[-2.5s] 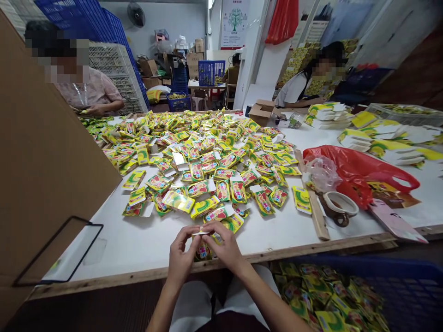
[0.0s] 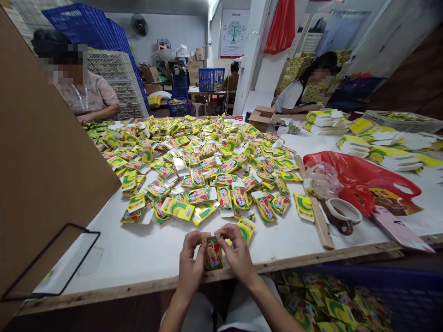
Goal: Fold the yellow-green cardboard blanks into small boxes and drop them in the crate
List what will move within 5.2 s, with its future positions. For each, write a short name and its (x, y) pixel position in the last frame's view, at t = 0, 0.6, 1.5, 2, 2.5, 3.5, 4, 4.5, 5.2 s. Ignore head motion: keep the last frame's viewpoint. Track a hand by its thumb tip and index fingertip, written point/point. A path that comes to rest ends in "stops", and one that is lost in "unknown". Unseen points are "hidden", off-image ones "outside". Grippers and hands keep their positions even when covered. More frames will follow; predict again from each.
yellow-green cardboard box: (245, 230) (245, 230) (236, 243) (216, 251) (214, 254) hidden hidden hidden hidden
yellow-green cardboard box: (178, 208) (178, 208) (178, 208) (178, 208) (178, 208) (172, 213) (213, 247) (214, 253) (215, 254)
left hand: (205, 243)/(207, 238) (210, 241)/(211, 237) (232, 235)/(228, 226) (210, 242)/(211, 236) (210, 241)/(210, 237) (180, 219)/(190, 211) (203, 244)/(196, 229) (207, 248)/(210, 238) (209, 245)/(212, 243)
right hand: (221, 238)/(217, 233) (217, 237)/(214, 238) (255, 244)/(253, 240) (224, 238)/(220, 238) (218, 237)/(216, 236) (260, 250)/(256, 251) (216, 248)/(221, 234) (222, 238)/(217, 235) (217, 243)/(214, 241)

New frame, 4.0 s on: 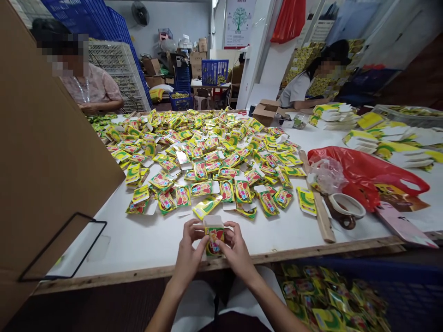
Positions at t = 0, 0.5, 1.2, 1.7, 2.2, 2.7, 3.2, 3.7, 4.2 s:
yellow-green cardboard box: (207, 206) (207, 206) (207, 206) (210, 205) (216, 238) (215, 243) (214, 244) (215, 245) hidden
left hand: (206, 234)/(199, 221) (210, 238)/(213, 229) (212, 236)/(214, 234) (209, 214)/(206, 200) (212, 240)/(208, 224) (211, 235)/(213, 229) (211, 229)/(212, 228) (212, 233)/(215, 230) (188, 213)/(184, 208)
right hand: (218, 238)/(223, 226) (224, 229)/(220, 226) (220, 234)/(217, 232) (311, 248)/(312, 252) (224, 231)/(222, 222) (219, 230)/(215, 227) (218, 227)/(216, 229) (216, 232)/(214, 232) (299, 241)/(295, 242)

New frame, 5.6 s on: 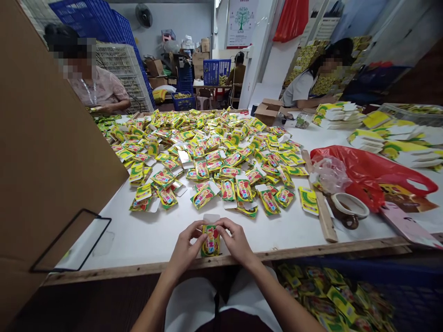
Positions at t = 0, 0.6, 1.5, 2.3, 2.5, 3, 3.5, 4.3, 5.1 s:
yellow-green cardboard box: (204, 195) (204, 195) (206, 189) (214, 242) (211, 246) (211, 243) (213, 243) (269, 246) hidden
yellow-green cardboard box: hidden hidden hidden (207, 191) (207, 191) (207, 191) (207, 191) (207, 191) (213, 231)
left hand: (206, 234)/(208, 225) (206, 230)/(207, 226) (206, 201)/(202, 188) (212, 237)/(213, 226) (207, 231)/(209, 225) (210, 227)/(211, 225) (210, 227)/(211, 226) (205, 220)/(206, 214) (201, 223)/(203, 223)
right hand: (217, 227)/(213, 227) (213, 228)/(211, 227) (287, 242)/(284, 243) (223, 231)/(219, 228) (221, 226)/(217, 223) (217, 224)/(216, 226) (216, 223)/(216, 227) (266, 232)/(265, 236) (218, 226)/(219, 217)

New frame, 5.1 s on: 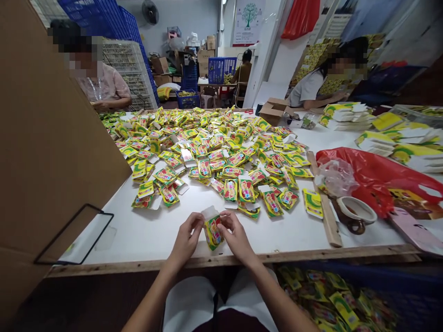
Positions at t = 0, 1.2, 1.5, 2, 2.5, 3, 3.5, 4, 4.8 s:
yellow-green cardboard box: (214, 231) (214, 238) (217, 241) hidden hidden hidden hidden hidden hidden
yellow-green cardboard box: (169, 194) (169, 194) (169, 194) (171, 191) (218, 236) (214, 239) (215, 240) (297, 266) hidden
yellow-green cardboard box: (246, 190) (246, 190) (246, 190) (246, 190) (246, 190) (246, 190) (246, 190) (246, 190) (220, 224)
left hand: (203, 222)/(204, 222) (212, 225)/(214, 225) (207, 226)/(210, 220) (177, 192)/(163, 183) (212, 236)/(210, 220) (211, 229)/(211, 224) (212, 226)/(213, 225) (208, 230)/(206, 222) (215, 229)/(209, 214)
right hand: (220, 225)/(220, 216) (218, 222)/(215, 223) (225, 229)/(220, 229) (285, 244)/(280, 245) (221, 229)/(219, 218) (219, 226)/(216, 222) (219, 224)/(216, 226) (272, 232)/(274, 239) (227, 225)/(233, 210)

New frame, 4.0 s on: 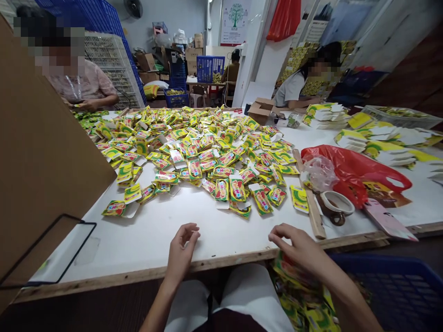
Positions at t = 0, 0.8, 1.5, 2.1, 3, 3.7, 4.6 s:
yellow-green cardboard box: (237, 188) (212, 228) (210, 243) (211, 243) hidden hidden hidden
yellow-green cardboard box: (221, 189) (221, 189) (221, 189) (221, 189) (221, 189) (206, 241) (207, 247)
left hand: (199, 234)/(197, 227) (207, 233)/(200, 218) (207, 231)/(206, 226) (206, 227)/(208, 226) (205, 233)/(206, 231) (205, 238)/(201, 223) (204, 231)/(205, 229)
right hand: (263, 232)/(265, 239) (219, 228)/(224, 213) (214, 227)/(211, 224) (213, 225)/(212, 228) (230, 205)/(231, 202) (216, 222)/(214, 219) (210, 229)/(208, 229)

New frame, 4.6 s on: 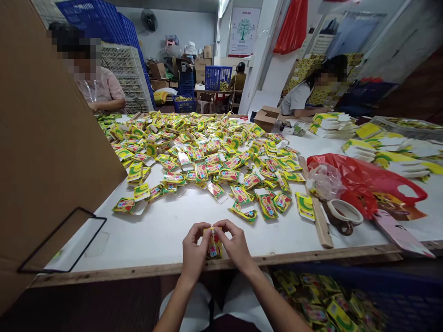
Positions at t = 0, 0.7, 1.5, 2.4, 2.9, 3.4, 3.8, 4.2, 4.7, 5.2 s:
yellow-green cardboard box: (213, 243) (246, 244) hidden hidden hidden hidden hidden hidden hidden hidden
yellow-green cardboard box: (242, 194) (242, 194) (234, 202) (214, 242) (215, 244) (214, 243) (289, 262) hidden hidden hidden
yellow-green cardboard box: (244, 212) (244, 212) (244, 212) (244, 212) (244, 212) (244, 212) (244, 212) (236, 209) (214, 232) (216, 236)
left hand: (210, 229)/(211, 228) (206, 232)/(205, 224) (208, 233)/(207, 227) (210, 234)/(212, 229) (211, 233)/(212, 230) (212, 230)/(213, 230) (206, 230)/(203, 224) (211, 233)/(212, 233) (210, 229)/(202, 219) (213, 235)/(206, 220)
right hand: (216, 227)/(214, 228) (247, 231)/(245, 236) (246, 206)/(241, 202) (217, 228)/(216, 232) (217, 229)/(216, 231) (216, 228)/(213, 230) (269, 237)/(269, 242) (237, 221)/(239, 209) (218, 234)/(222, 226) (223, 230)/(220, 222)

